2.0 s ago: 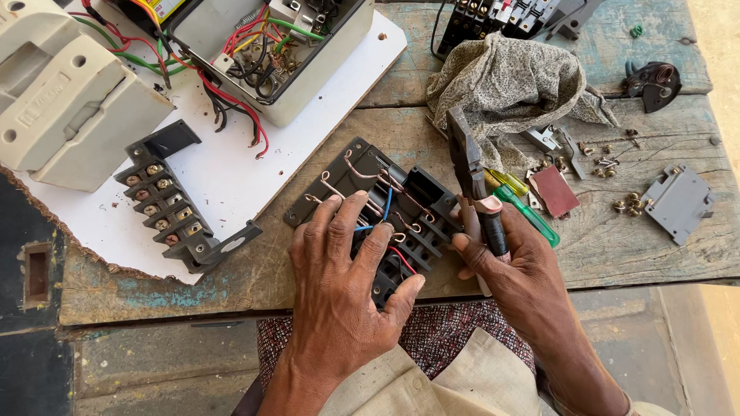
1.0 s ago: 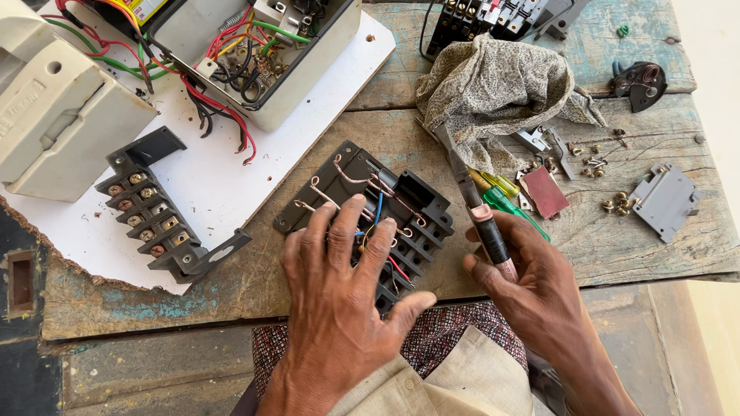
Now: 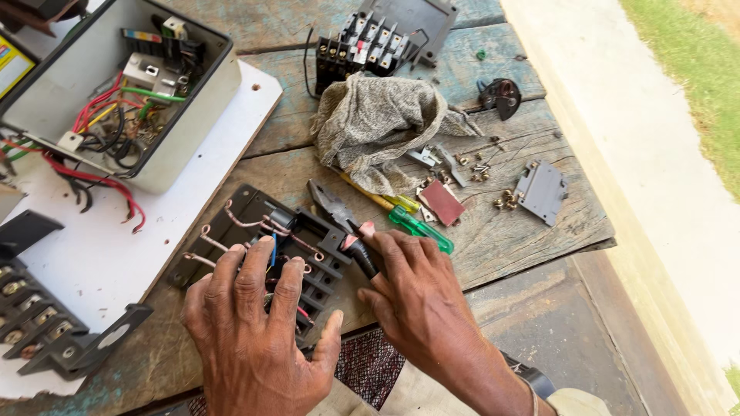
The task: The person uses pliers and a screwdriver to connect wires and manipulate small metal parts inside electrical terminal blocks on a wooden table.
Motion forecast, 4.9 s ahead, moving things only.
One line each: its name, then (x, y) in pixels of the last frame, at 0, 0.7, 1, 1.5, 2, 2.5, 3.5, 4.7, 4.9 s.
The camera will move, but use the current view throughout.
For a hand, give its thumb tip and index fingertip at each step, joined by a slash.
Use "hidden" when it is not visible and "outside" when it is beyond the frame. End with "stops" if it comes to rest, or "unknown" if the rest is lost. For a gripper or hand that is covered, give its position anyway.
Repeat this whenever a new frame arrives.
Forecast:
reddish-brown sandpaper piece: (441, 202) (443, 205) (465, 196) (483, 193) (500, 184) (477, 200) (467, 222) (446, 237) (452, 248)
left hand: (332, 322)/(293, 266) (409, 301)/(400, 256) (442, 327)/(432, 278) (452, 263)/(448, 224) (449, 263)/(434, 244) (436, 260)/(438, 237) (427, 218)/(442, 213) (355, 229)/(440, 185) (347, 234)/(442, 191)
right hand: (364, 294)/(376, 228) (448, 226)/(467, 200) (469, 213)/(475, 209) (488, 212)/(485, 198) (486, 208)/(489, 194) (461, 224)/(465, 212) (460, 231)/(463, 202) (419, 238)/(440, 238) (424, 246)/(441, 245)

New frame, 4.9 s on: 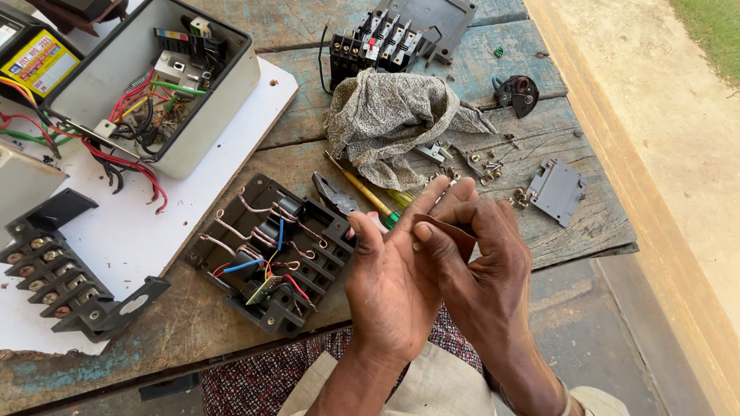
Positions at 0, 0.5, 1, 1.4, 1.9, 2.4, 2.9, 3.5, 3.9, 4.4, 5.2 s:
reddish-brown sandpaper piece: (447, 236) (456, 239) (462, 239) (453, 239) (451, 243) (448, 246) (451, 246) (447, 250) (446, 243) (445, 244) (451, 247)
small metal contact plate: hidden (420, 237) (423, 240) (422, 246) (421, 255) (420, 258) (422, 259) (419, 261) (417, 261) (414, 256) (411, 249)
left hand: (340, 214)/(441, 182) (331, 230)/(437, 191) (329, 232)/(439, 193) (323, 236)/(438, 194) (319, 237)/(438, 193) (324, 239)/(434, 193) (320, 240)/(431, 194) (323, 244)/(433, 197) (315, 243)/(424, 194) (320, 244)/(431, 197) (311, 252)/(421, 202)
right hand: (420, 233)/(437, 233) (424, 234)/(447, 234) (430, 232)/(451, 230) (426, 236)/(446, 235) (426, 243)/(445, 239) (422, 247)/(437, 240) (424, 244)/(443, 238) (426, 250)/(441, 244) (419, 245)/(437, 241) (421, 247)/(436, 240) (422, 251)/(439, 246)

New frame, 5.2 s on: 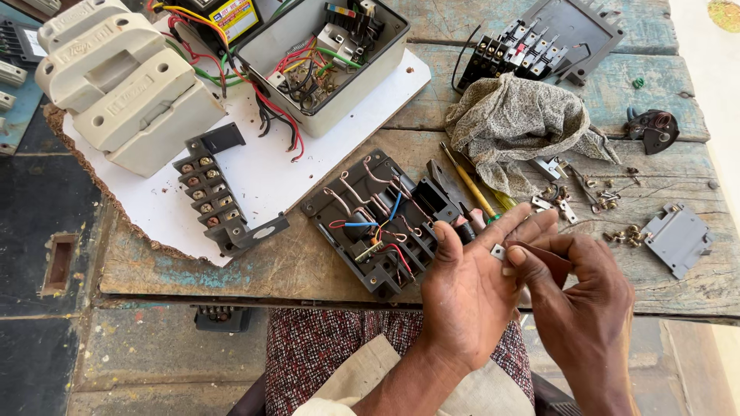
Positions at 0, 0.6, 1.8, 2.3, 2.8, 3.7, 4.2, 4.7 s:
reddish-brown sandpaper piece: (545, 261) (540, 278) (547, 249) (553, 244) (560, 237) (546, 253) (554, 249) (557, 241)
small metal contact plate: (501, 252) (499, 255) (504, 252) (509, 244) (520, 244) (510, 247) (517, 245) (519, 244)
left hand: (429, 225)/(525, 209) (411, 222)/(507, 188) (494, 249)/(496, 249) (499, 250)/(502, 252) (512, 250)/(515, 254) (506, 243)/(508, 250) (511, 247)/(515, 255) (513, 248)/(512, 256)
right hand: (513, 257)/(531, 257) (511, 270)/(520, 247) (524, 238)/(525, 237) (522, 236)/(529, 239) (532, 232)/(536, 236) (531, 235)/(535, 241) (541, 234)/(545, 240) (545, 236)/(548, 242)

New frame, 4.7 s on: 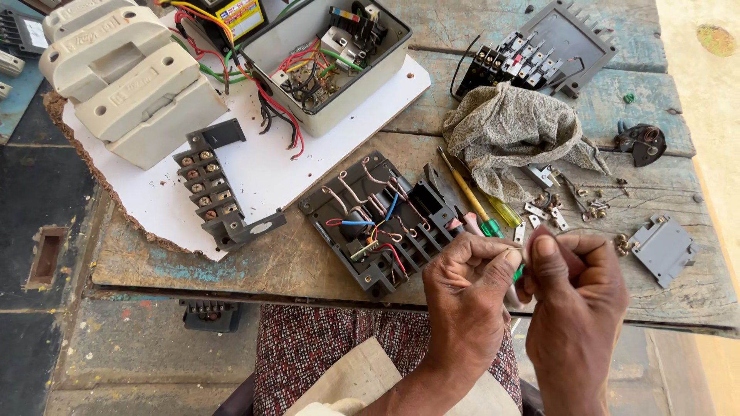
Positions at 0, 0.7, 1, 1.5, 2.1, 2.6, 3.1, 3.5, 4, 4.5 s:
reddish-brown sandpaper piece: (560, 251) (561, 244) (559, 244) (561, 249) (548, 297) (564, 314) (572, 293) (570, 289) (561, 291) (564, 294)
small metal contact plate: (521, 252) (525, 250) (525, 252) (527, 264) (540, 274) (536, 256) (529, 269) (526, 277) (517, 279) (520, 279)
left hand: (516, 255)/(515, 264) (517, 259)/(518, 264) (517, 259)/(520, 263) (516, 265)/(518, 269) (533, 264)/(529, 269) (542, 266)/(538, 263) (523, 269)/(542, 257) (520, 278)/(522, 227) (513, 278)/(514, 219) (514, 277)/(518, 217)
right hand: (547, 245)/(551, 251) (547, 245)/(547, 254) (550, 244)/(552, 254) (558, 248)/(557, 254) (560, 283)/(544, 275) (536, 276)/(552, 271) (545, 275)/(551, 259) (542, 264)/(557, 263) (535, 262)/(550, 267) (536, 257)/(551, 264)

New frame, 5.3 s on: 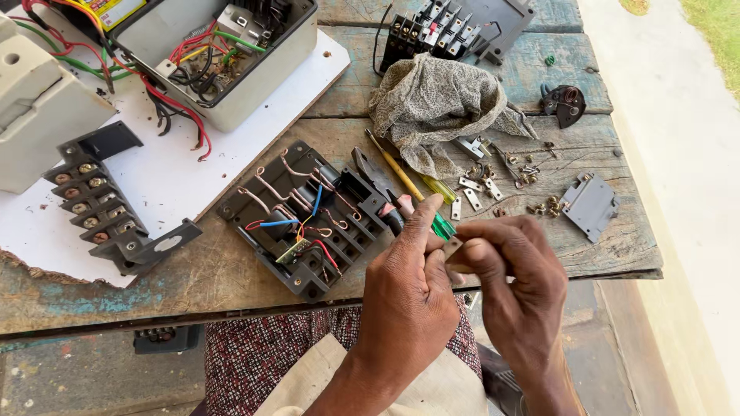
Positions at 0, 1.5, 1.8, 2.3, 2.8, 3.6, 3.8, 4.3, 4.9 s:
reddish-brown sandpaper piece: (472, 258) (480, 263) (483, 265) (486, 269) (481, 264) (477, 249) (470, 256) (482, 255) (482, 250)
left hand: (440, 254)/(436, 193) (441, 259)/(445, 207) (442, 261)/(443, 208) (438, 259)/(436, 206) (439, 262)/(439, 212) (441, 246)/(455, 238) (444, 244)/(454, 245) (444, 250)/(456, 242) (449, 258)/(430, 215)
right hand: (471, 243)/(464, 229) (453, 247)/(467, 240) (455, 243)/(469, 241) (456, 243)/(471, 237) (451, 237)/(465, 236) (499, 244)/(489, 232) (473, 259)/(470, 240) (465, 260)/(483, 229) (465, 250)/(475, 242)

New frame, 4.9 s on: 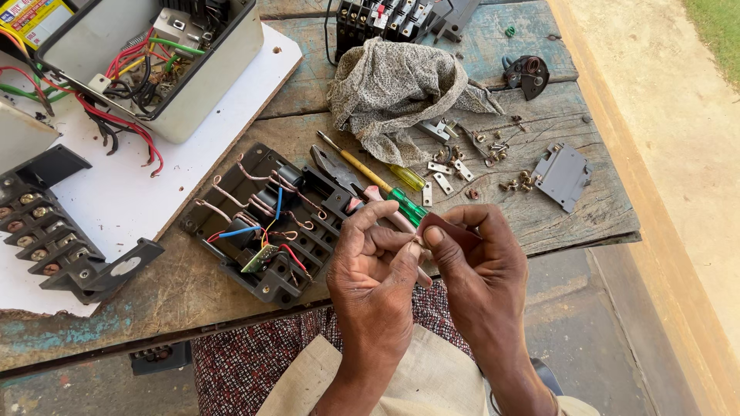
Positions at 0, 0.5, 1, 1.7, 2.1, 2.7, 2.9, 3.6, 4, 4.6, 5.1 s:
reddish-brown sandpaper piece: (451, 233) (463, 225) (470, 222) (510, 191) (502, 197) (489, 206) (488, 203) (477, 204) (481, 198) (478, 201) (501, 198)
small metal contact plate: (419, 240) (427, 238) (427, 237) hidden hidden (470, 219) stops
small metal contact plate: (462, 170) (462, 170) (462, 170) (462, 170) (462, 170) (454, 182) (448, 194) (448, 217) (452, 222) (450, 221) (448, 228)
left hand: (418, 245)/(396, 204) (421, 250)/(397, 209) (413, 246)/(386, 208) (461, 214)/(473, 194) (458, 212)/(465, 197) (461, 190)/(471, 186) (449, 202)/(463, 182) (446, 227)/(429, 154) (449, 237)/(430, 153) (451, 231)/(439, 147) (442, 232)/(418, 157)
right hand: (433, 235)/(444, 227) (441, 228)/(452, 224) (450, 228)/(458, 224) (517, 193)/(510, 183) (476, 181)/(481, 175) (491, 201)/(483, 196) (484, 206)/(489, 180) (461, 191)/(471, 192) (460, 195)/(471, 198) (462, 196)/(473, 195) (483, 187)/(492, 190)

